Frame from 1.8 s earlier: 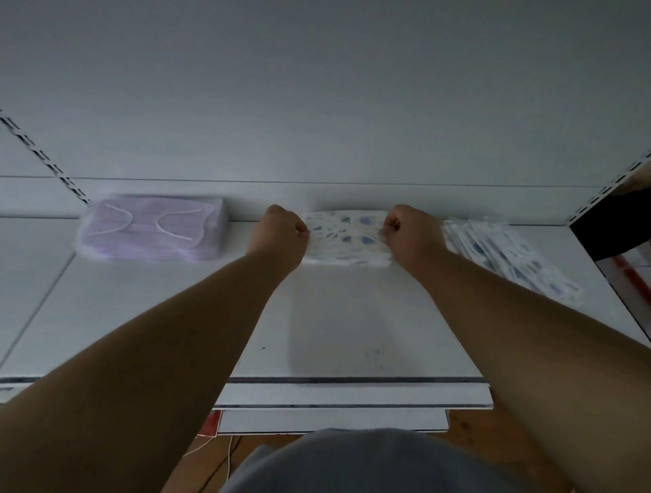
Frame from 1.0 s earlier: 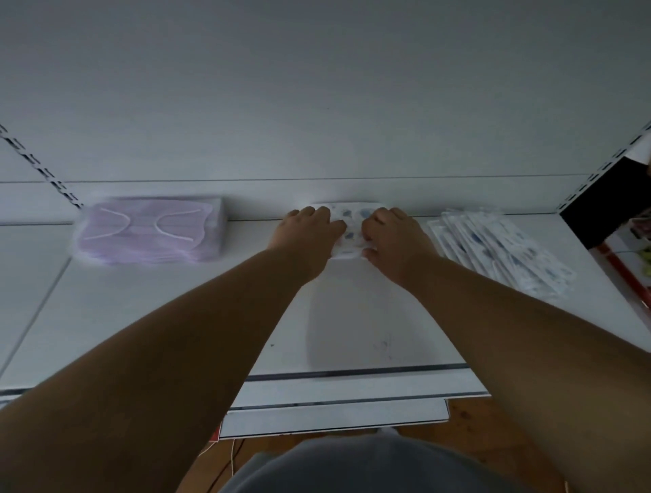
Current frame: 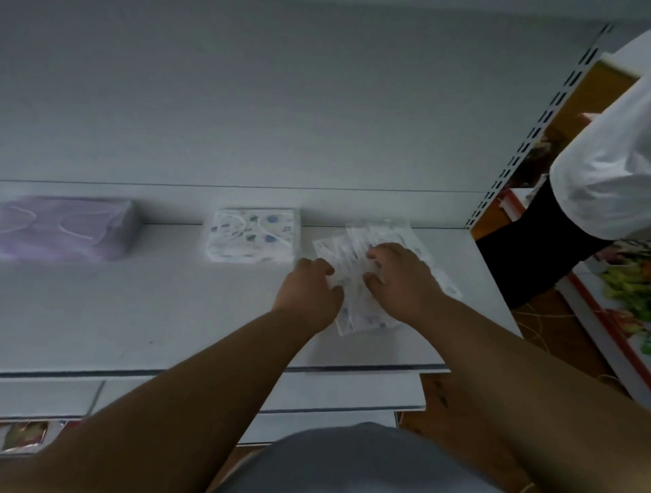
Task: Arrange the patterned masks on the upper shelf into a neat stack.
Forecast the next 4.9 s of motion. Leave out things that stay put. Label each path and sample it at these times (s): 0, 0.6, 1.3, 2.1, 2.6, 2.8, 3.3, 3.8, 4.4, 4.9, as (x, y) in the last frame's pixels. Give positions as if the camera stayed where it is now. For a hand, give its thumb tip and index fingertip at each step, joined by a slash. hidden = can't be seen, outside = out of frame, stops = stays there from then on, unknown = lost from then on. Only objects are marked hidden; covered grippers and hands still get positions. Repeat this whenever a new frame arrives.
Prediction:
patterned mask bundle: (371, 269) (375, 272) (374, 256) (208, 269) (165, 257) (180, 268) (180, 287) (190, 288) (248, 219) (248, 221)
left hand: (340, 284)/(331, 269) (354, 270)/(324, 246) (368, 254)/(344, 242) (215, 290)/(207, 268) (149, 269)/(162, 244) (154, 293)/(149, 257) (147, 299)/(150, 277) (139, 289)/(141, 298) (212, 223)/(211, 220) (226, 248)/(212, 222)
right hand: (365, 273)/(371, 254) (394, 280)/(390, 285) (397, 260)/(405, 246) (197, 286)/(209, 250) (204, 274)/(224, 247) (215, 273)/(234, 239) (196, 295)/(219, 272) (242, 286)/(243, 274) (291, 211)/(307, 212) (289, 218)/(303, 219)

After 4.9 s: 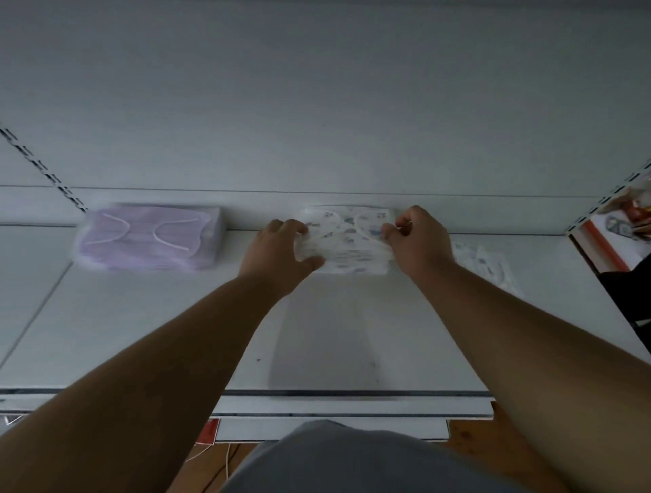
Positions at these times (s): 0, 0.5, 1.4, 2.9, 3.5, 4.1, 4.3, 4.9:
patterned mask bundle: (488, 268) (488, 268) (488, 268) (395, 278) (284, 274) (317, 295) (321, 301) (344, 228)
left hand: (323, 259)/(304, 231) (330, 259)/(341, 235) (391, 304)/(396, 286) (390, 297)/(369, 262) (280, 291)/(279, 255) (268, 304)/(270, 289) (261, 293)/(263, 303) (298, 215)/(292, 210)
right hand: (385, 226)/(398, 227) (362, 267)/(364, 249) (421, 277)/(423, 270) (405, 293)/(397, 262) (322, 301)/(330, 286) (368, 300)/(360, 284) (373, 293)/(370, 290) (392, 210)/(396, 217)

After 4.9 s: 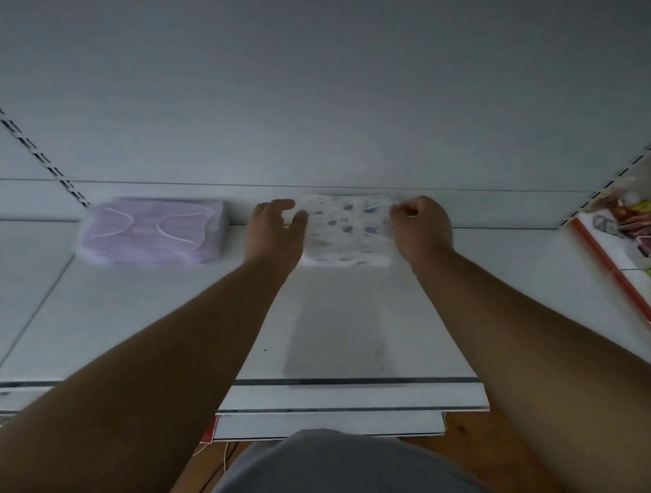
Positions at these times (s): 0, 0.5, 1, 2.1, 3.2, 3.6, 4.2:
left hand: (303, 208)/(296, 204) (330, 246)/(291, 210) (318, 265)/(300, 224) (325, 244)/(293, 199) unknown
right hand: (394, 204)/(398, 211) (382, 225)/(386, 226) (370, 269)/(414, 213) (372, 245)/(412, 194) (394, 218)/(387, 221) (399, 213)/(401, 215) (362, 233)/(364, 221)

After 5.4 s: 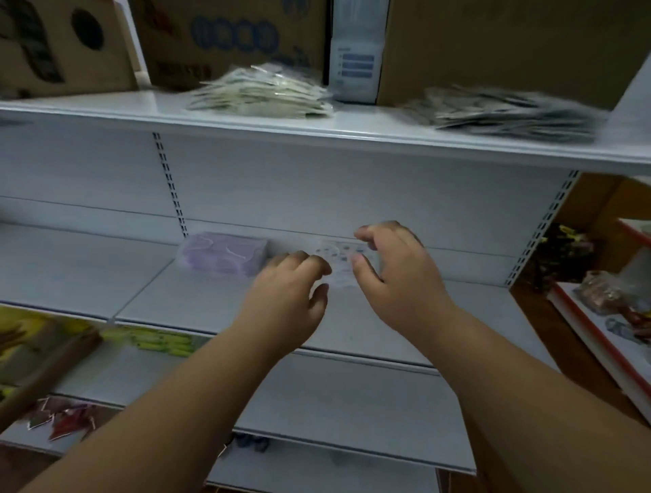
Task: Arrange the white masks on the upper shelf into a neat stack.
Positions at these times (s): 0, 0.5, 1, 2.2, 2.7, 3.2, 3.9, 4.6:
white mask bundle with black loops: (262, 84) (262, 84) (262, 84) (258, 82) (251, 68) (250, 75) outside (186, 30)
loose pile of wrapped white masks: (262, 102) (262, 102) (262, 102) (262, 102) (262, 102) (262, 102) (262, 102) (234, 94)
left hand: (323, 286)/(324, 273) (277, 253)/(284, 235) (159, 87)/(174, 76) (241, 69)/(246, 78) (223, 41)/(229, 40) (230, 52)/(235, 54) outside (121, 14)/outside
right hand: (356, 252)/(355, 234) (304, 187)/(309, 166) (213, 53)/(229, 29) (244, 13)/(237, 52) (231, 8)/(256, 35) (235, 2)/(251, 24) outside (227, 93)/(229, 109)

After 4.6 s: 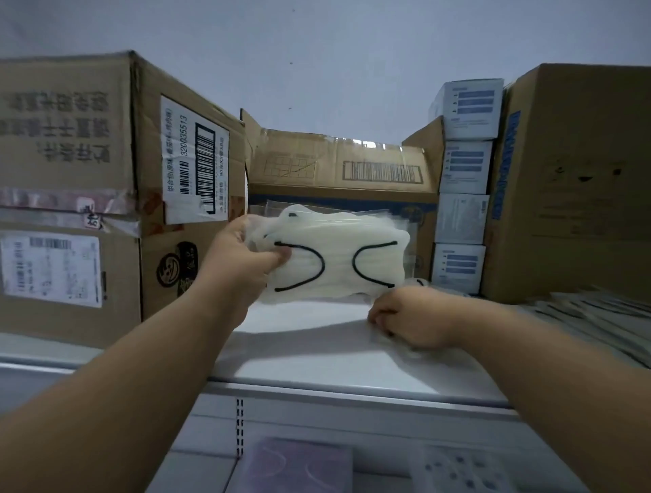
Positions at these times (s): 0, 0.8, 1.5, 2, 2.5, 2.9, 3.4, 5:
white mask bundle with black loops: (334, 256) (341, 283) (307, 276) (295, 264) (318, 283) (329, 283) (324, 269) (327, 300)
single white mask with black loops: hidden hidden hidden (330, 324) (319, 289) (330, 288) hidden hidden
loose pile of wrapped white masks: (417, 335) (442, 333) stops
left hand: (290, 255)/(282, 231) (296, 293)/(287, 259) (269, 266)/(261, 254) (282, 271)/(276, 255) (299, 279)/(297, 260) (288, 274)/(278, 254) (282, 261)/(267, 246) (259, 289)/(265, 293)
right hand: (381, 319)/(372, 329) (404, 233)/(404, 234) (369, 234)/(352, 236) (311, 310)/(292, 308) (298, 262)/(312, 221) (356, 265)/(364, 248) (356, 266)/(377, 232) (364, 297)/(382, 306)

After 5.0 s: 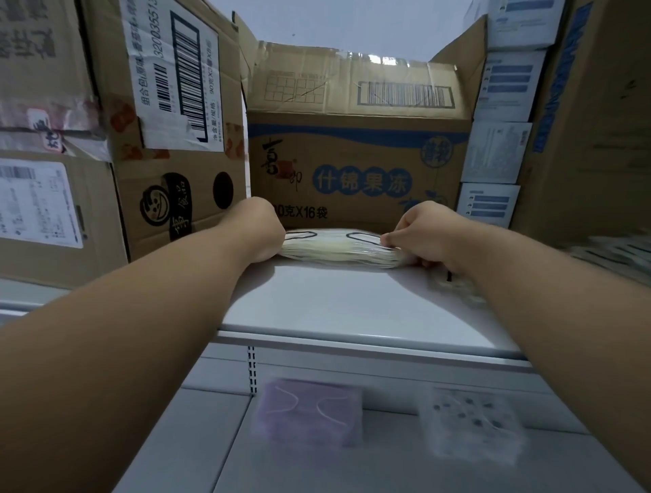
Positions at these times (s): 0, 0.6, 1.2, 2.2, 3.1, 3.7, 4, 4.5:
white mask bundle with black loops: (338, 248) (342, 247) (281, 240) (281, 240) (281, 240) (281, 240) hidden hidden
white mask bundle with black loops: hidden hidden (436, 259) (518, 256) (516, 197) (410, 146) (349, 222) (338, 233)
left hand: (265, 232)/(272, 237) (330, 251)/(325, 237) (397, 245)/(399, 232) (497, 257)/(481, 265) (501, 204)/(492, 190) (343, 186)/(332, 171) (286, 221)/(288, 199) (276, 238)/(274, 211)
right hand: (382, 241)/(401, 251) (352, 262)/(359, 243) (410, 214)/(400, 221) (530, 241)/(525, 241) (520, 207)/(554, 161) (413, 159)/(417, 155) (404, 206)/(412, 185) (407, 228)/(410, 207)

